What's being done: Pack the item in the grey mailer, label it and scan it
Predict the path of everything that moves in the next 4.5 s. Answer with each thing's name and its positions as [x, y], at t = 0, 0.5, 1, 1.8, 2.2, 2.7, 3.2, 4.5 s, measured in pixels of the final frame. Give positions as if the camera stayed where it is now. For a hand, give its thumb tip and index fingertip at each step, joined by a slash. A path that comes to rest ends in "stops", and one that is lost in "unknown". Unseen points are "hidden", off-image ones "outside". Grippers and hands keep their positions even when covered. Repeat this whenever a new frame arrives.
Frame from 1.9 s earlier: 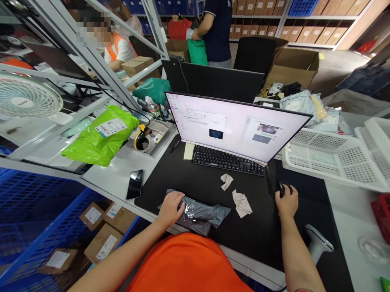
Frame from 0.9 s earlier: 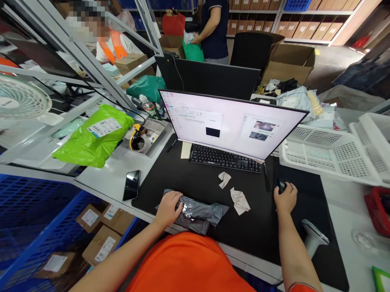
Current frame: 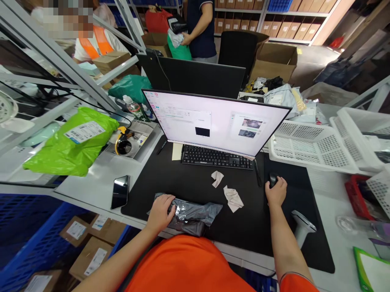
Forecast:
grey plastic mailer package: [188, 214] [188, 213] [189, 214] [181, 216] [163, 218] [152, 218] [173, 224] [188, 226]
left hand: [174, 204]/[176, 198] [174, 204]/[177, 197] [172, 226]/[181, 201] [160, 223]/[173, 221] [150, 221]/[155, 226] [134, 227]/[142, 228] [135, 223]/[120, 203] [180, 224]/[194, 222]
right hand: [269, 182]/[277, 177] [269, 181]/[280, 177] [259, 199]/[268, 191] [209, 234]/[217, 195] [182, 268]/[205, 199] [179, 231]/[179, 228] [187, 253]/[190, 249] [180, 265]/[227, 248]

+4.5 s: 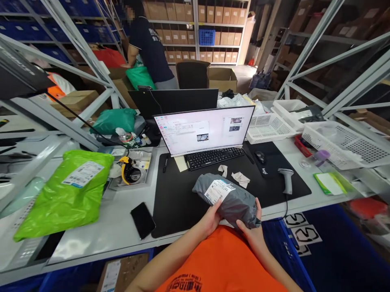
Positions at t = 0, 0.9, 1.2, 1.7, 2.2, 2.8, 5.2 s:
grey plastic mailer package: [227, 200] [225, 205] [222, 212] [221, 221] [237, 207] [289, 213] [302, 257]
left hand: [221, 199]/[227, 198] [206, 195]/[213, 199] [205, 199]/[213, 205] [206, 203]/[212, 205] [221, 209]/[223, 205] [269, 204]/[271, 201] [312, 263]/[297, 246]
right hand: [237, 219]/[257, 199] [232, 225]/[252, 197] [227, 237]/[245, 204] [222, 258]/[250, 222] [249, 247]/[265, 215] [297, 251]/[314, 244] unknown

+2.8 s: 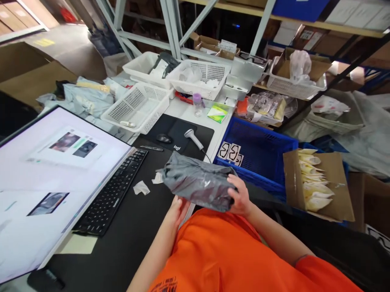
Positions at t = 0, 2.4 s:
grey plastic mailer package: [200, 182] [231, 189]
black office chair: [317, 247] outside
left hand: [179, 199]/[187, 182] [234, 190]/[227, 183]
right hand: [219, 204]/[223, 187] outside

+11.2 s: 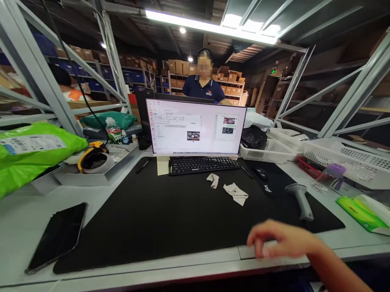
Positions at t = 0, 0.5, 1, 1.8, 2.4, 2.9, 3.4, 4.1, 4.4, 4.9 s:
right hand: [258, 253]/[251, 242] [254, 167]/[257, 163] [254, 171]/[256, 167] [253, 172]/[253, 168] [254, 172]/[253, 168] [254, 173]/[256, 166] [254, 175]/[256, 169] stops

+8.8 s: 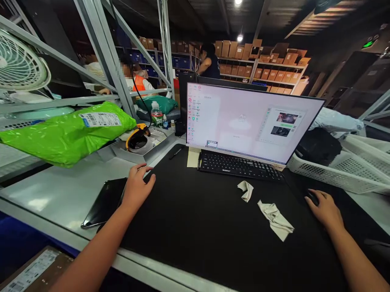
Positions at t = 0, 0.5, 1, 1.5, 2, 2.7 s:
left hand: [153, 174]/[152, 169] [165, 182]/[164, 182] [166, 184]/[164, 184] [167, 183]/[166, 183] [166, 183]/[165, 183] [165, 184]/[163, 183]

